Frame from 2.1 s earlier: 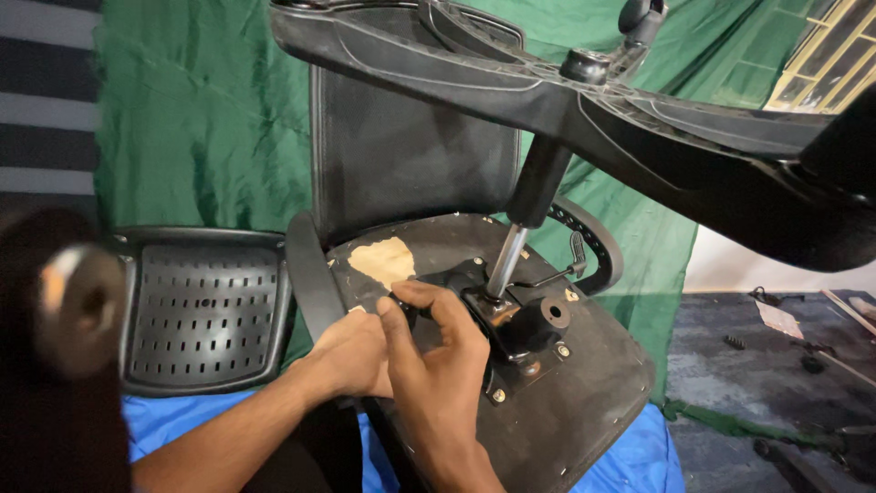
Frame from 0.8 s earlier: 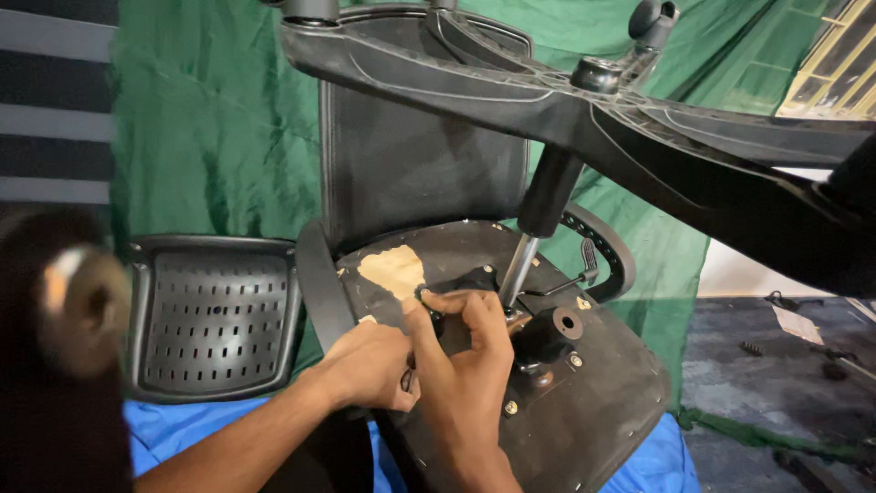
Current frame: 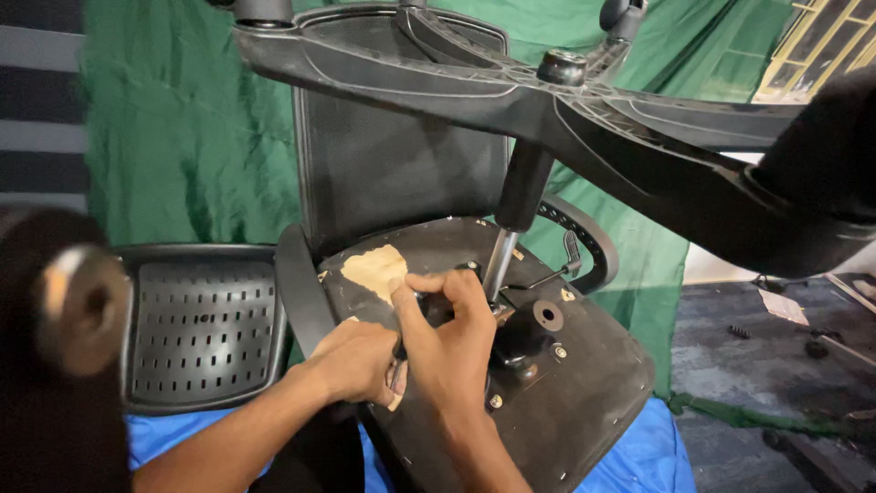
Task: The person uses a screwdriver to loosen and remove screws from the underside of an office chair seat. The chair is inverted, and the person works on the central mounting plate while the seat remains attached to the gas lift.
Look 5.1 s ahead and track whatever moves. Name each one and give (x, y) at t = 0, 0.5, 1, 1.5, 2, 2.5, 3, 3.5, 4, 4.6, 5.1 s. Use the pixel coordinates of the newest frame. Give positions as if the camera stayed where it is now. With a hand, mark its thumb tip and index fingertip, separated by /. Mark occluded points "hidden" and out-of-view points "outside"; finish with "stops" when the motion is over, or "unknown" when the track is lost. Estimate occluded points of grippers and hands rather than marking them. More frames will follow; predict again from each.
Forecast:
black-handled screwdriver: (402, 334) (400, 338) (402, 332) (464, 355) (514, 407) (504, 395) (525, 409) (451, 378) (400, 341) (395, 343) (395, 347)
chair seat with gas lift and wheeled base: (489, 296) (489, 296) (489, 296) (489, 296) (483, 299) (491, 304) (492, 305) (509, 331) stops
black mesh-back office chair with armrests: (407, 212) (407, 212) (407, 212) (407, 212) (412, 222) (435, 236) (422, 239) (430, 268) stops
left hand: (387, 392)/(390, 386) (402, 387)/(375, 378) (409, 374)/(379, 371) (389, 411)/(360, 427) (395, 421)/(388, 445) (388, 402)/(392, 422) (401, 419)/(387, 439) (430, 445)/(431, 398) (390, 398)/(387, 385) (380, 384)/(381, 378) (377, 384)/(382, 377)
right hand: (398, 289)/(413, 285) (395, 310)/(403, 297) (405, 296)/(410, 282) (521, 281)/(516, 273) (529, 303)/(540, 309) (517, 299)/(537, 297) (524, 300)/(541, 295) (489, 276)/(487, 271) (416, 265)/(415, 268) (402, 292)/(400, 280) (393, 303)/(414, 295)

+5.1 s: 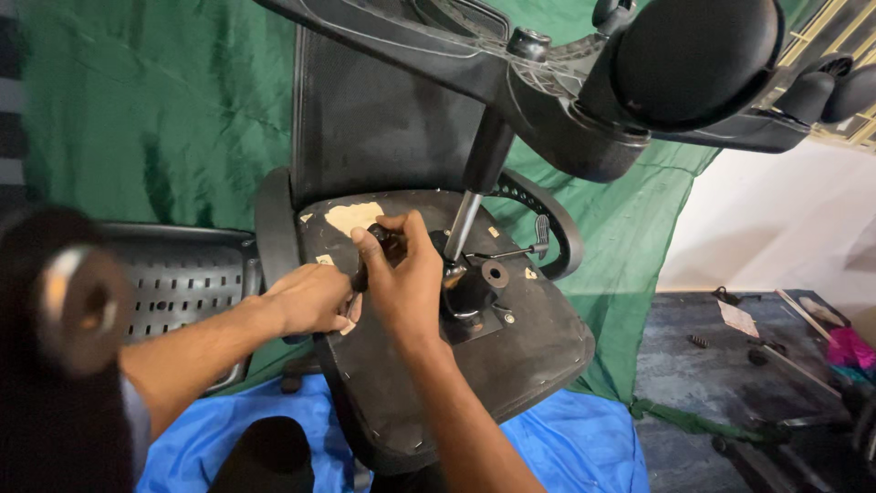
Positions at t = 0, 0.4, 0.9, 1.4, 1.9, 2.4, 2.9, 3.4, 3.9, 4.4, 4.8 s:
left hand: (341, 323)/(347, 318) (352, 330)/(359, 319) (353, 326)/(356, 314) (356, 328)/(359, 321) (356, 328)/(355, 322) (357, 328)/(356, 323) (353, 330)/(353, 325) stops
right hand: (356, 232)/(377, 230) (373, 233)/(392, 231) (383, 227)/(399, 224) (374, 235)/(393, 231) (369, 240)/(388, 234) (366, 238)/(375, 226) (385, 236)/(391, 235) (384, 235)/(393, 228) (381, 238)/(390, 230) (379, 237)/(387, 231) (397, 237)/(402, 228)

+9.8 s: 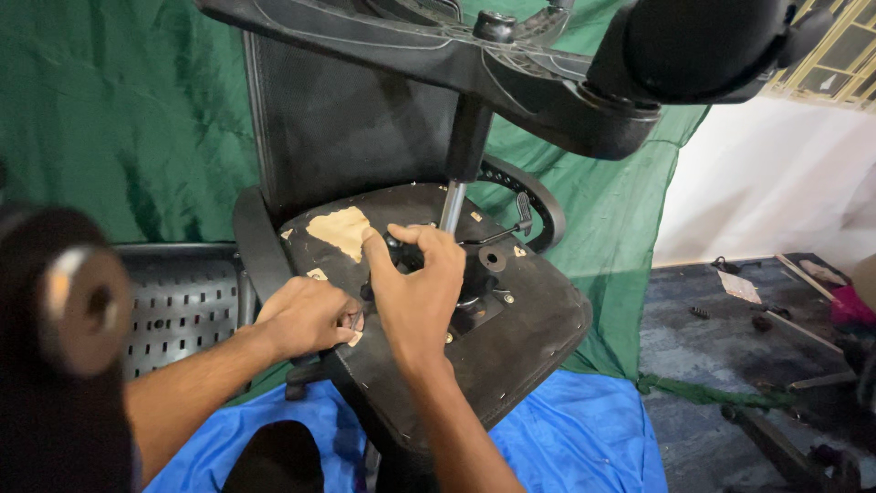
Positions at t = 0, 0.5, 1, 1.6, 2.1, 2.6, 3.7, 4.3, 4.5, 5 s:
left hand: (353, 336)/(353, 328) (351, 339)/(355, 327) (357, 340)/(353, 330) (352, 340)/(354, 332) (351, 338)/(358, 326) (349, 339)/(359, 326) (355, 339)/(356, 328) (365, 330)/(359, 316) (363, 315)/(367, 308) (358, 318)/(364, 315)
right hand: (374, 238)/(393, 232) (369, 242)/(384, 232) (369, 244)/(382, 240) (383, 240)/(395, 219) (388, 248)/(389, 236) (380, 240)/(387, 227) (373, 240)/(378, 234) (371, 239)/(390, 220) (379, 229)/(393, 213) (367, 232)/(384, 223)

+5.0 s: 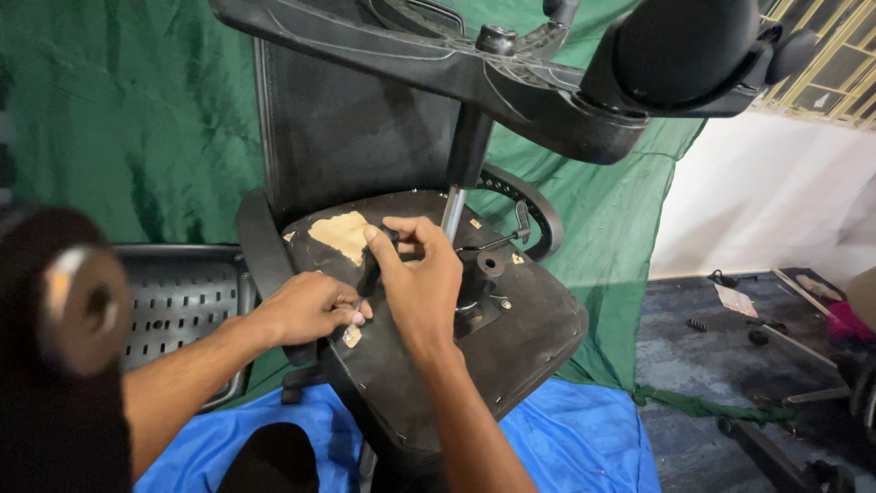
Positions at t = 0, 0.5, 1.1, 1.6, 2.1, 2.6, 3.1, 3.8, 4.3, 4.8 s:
black-handled screwdriver: (367, 286) (363, 292) (364, 291) (365, 290) (364, 290) (362, 290) (355, 295) stops
left hand: (357, 317)/(363, 314) (354, 319)/(350, 320) (359, 323)/(349, 321) (352, 331)/(348, 323) (346, 335)/(354, 326) (350, 335)/(347, 328) (349, 334)/(345, 332) stops
right hand: (369, 231)/(386, 223) (368, 238)/(379, 226) (363, 234)/(375, 229) (364, 237)/(379, 234) (376, 234)/(375, 227) (372, 233)/(381, 224) (353, 237)/(361, 225) (352, 237)/(365, 231) (354, 231)/(363, 222) (357, 249)/(369, 247)

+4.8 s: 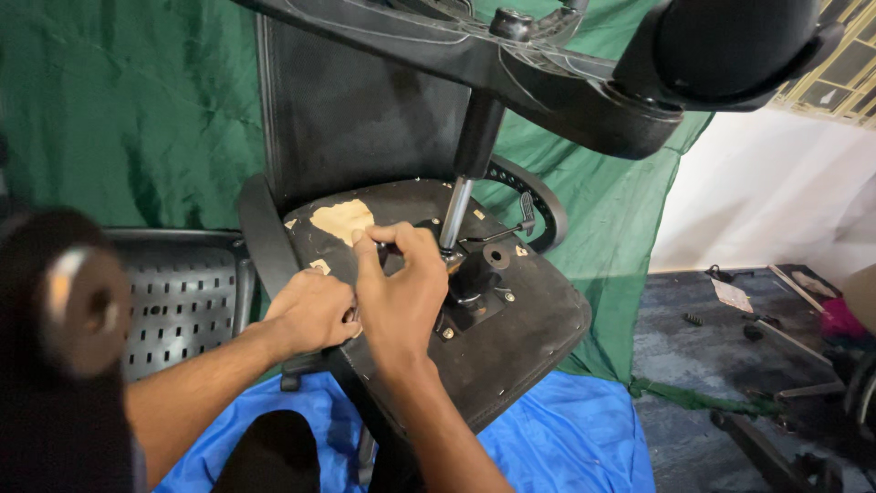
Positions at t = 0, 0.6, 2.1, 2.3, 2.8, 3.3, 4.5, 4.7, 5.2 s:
right hand: (364, 240)/(375, 238) (380, 235)/(390, 228) (368, 241)/(376, 232) (361, 252)/(368, 248) (362, 243)/(377, 237) (358, 243)/(365, 233) (360, 237)/(364, 228) (343, 251)/(357, 245) (358, 237)/(366, 223)

